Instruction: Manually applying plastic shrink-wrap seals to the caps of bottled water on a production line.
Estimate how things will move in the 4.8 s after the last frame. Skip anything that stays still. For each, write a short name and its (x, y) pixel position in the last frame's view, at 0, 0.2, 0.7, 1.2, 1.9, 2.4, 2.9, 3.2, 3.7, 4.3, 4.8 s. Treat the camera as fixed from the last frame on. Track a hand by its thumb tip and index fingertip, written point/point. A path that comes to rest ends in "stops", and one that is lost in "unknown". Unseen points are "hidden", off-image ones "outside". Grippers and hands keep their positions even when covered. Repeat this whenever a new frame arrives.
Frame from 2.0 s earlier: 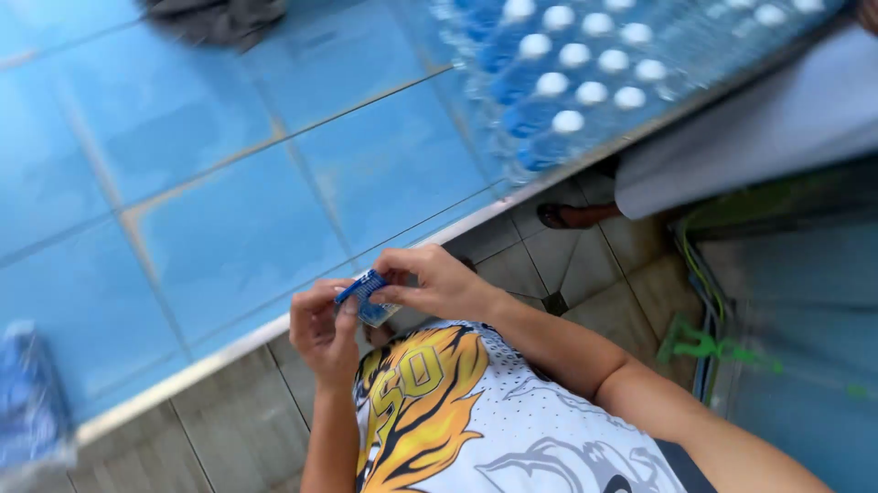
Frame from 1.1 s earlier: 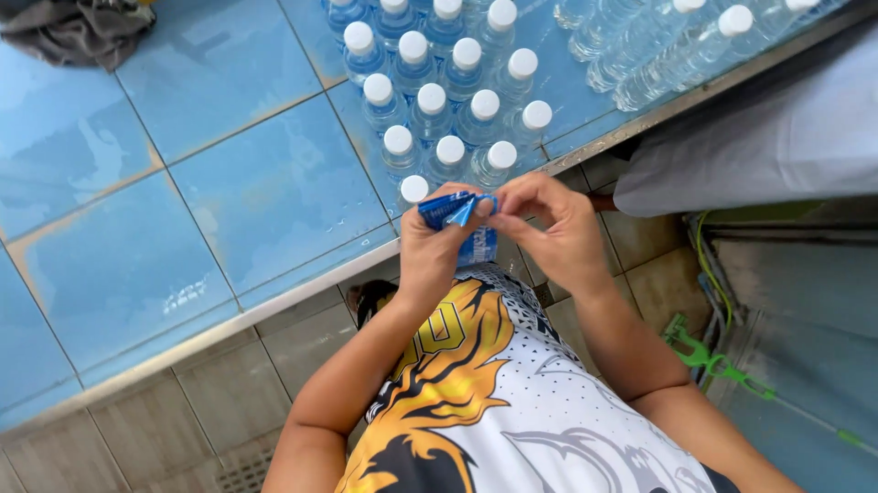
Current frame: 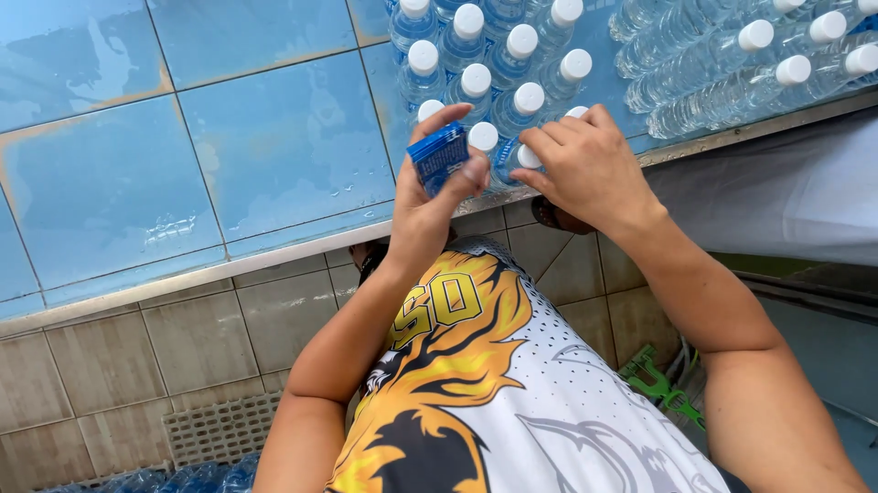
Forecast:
stack of blue plastic sleeves: (439, 157) (480, 156) (546, 138) (454, 107) (545, 96) (522, 80) (519, 66) (576, 88) (614, 84) (556, 57) (571, 25)
clear white-capped water bottle: (516, 163) (541, 155) (599, 146) (535, 164) (518, 173) stops
clear white-capped water bottle: (568, 123) (568, 123) (568, 123) (568, 123) (568, 123) (568, 123) (552, 134) (597, 100) (656, 100) (574, 132) (557, 140)
blue plastic label sleeve: (508, 160) (535, 153) (576, 157) (529, 164) (516, 171) (507, 175) stops
blue plastic label sleeve: hidden hidden hidden hidden (585, 90) (638, 94) (549, 132) (592, 104) (646, 118) (571, 137) (555, 147)
left hand: (479, 165)/(471, 109) (539, 188)/(529, 123) (592, 207)/(589, 114) (473, 89)/(507, 84) (595, 105)/(592, 97) (545, 60)/(557, 53) (559, 78)/(573, 41) (625, 134)/(626, 64) (661, 158)/(663, 52) (565, 32)/(595, 38) (613, 39)/(600, 28)
right hand: (520, 171)/(527, 140) (534, 159)/(558, 129) (626, 148)/(635, 107) (550, 167)/(551, 139) (578, 118)/(611, 110) (652, 99)/(676, 86) (560, 141)/(577, 107) (605, 99)/(621, 69) (748, 71)/(732, 34) (600, 129)/(597, 107) (621, 64)/(638, 46)

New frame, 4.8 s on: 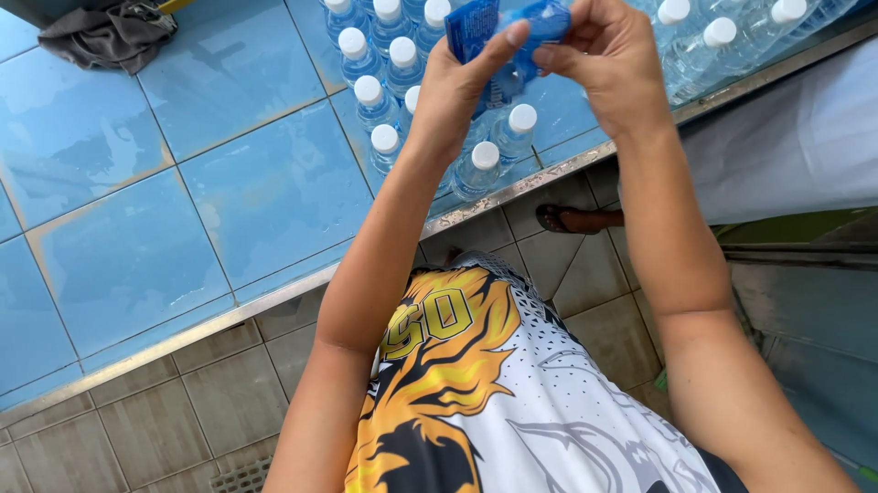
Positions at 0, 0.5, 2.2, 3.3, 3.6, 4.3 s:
stack of blue plastic sleeves: (475, 33) (420, 25) (474, 13) (428, 13) (428, 8) outside
clear white-capped water bottle: (497, 89) (497, 89) (526, 47) (495, 97) stops
blue plastic label sleeve: (538, 30) (505, 74) (527, 58) (494, 104) stops
blue plastic label sleeve: hidden hidden hidden (518, 2) outside (499, 23)
left hand: (508, 36)/(507, 30) (462, 34)/(458, 7) (522, 50)/outside outside outside outside
right hand: (532, 56)/(543, 38) (513, 60)/(508, 54) (570, 6)/outside outside outside outside/(495, 1)

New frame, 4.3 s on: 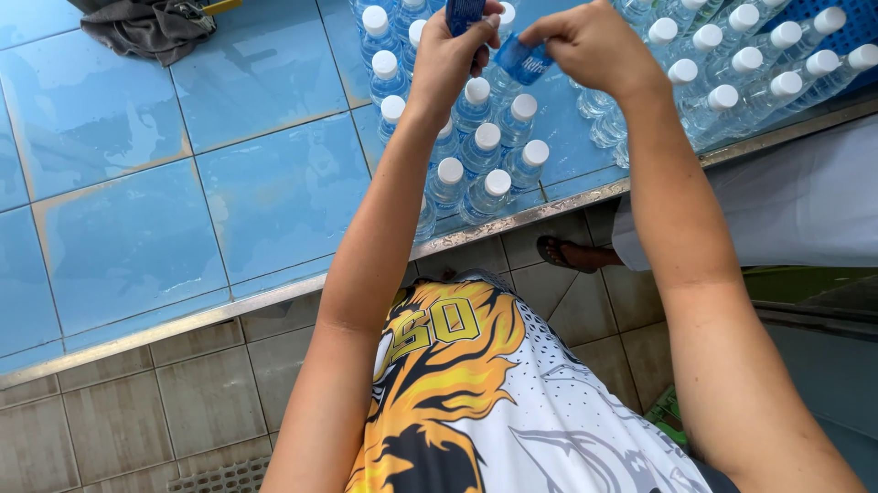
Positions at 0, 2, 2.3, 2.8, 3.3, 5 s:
stack of blue plastic sleeves: (465, 15) outside outside outside outside outside
clear white-capped water bottle: (499, 27) (499, 27) (499, 27) (499, 27) (499, 27) outside
blue plastic label sleeve: (523, 59) hidden (504, 86) (496, 82) (496, 82) hidden
blue plastic label sleeve: hidden hidden hidden outside (499, 15) outside
left hand: (491, 22)/(500, 17) outside outside outside outside outside

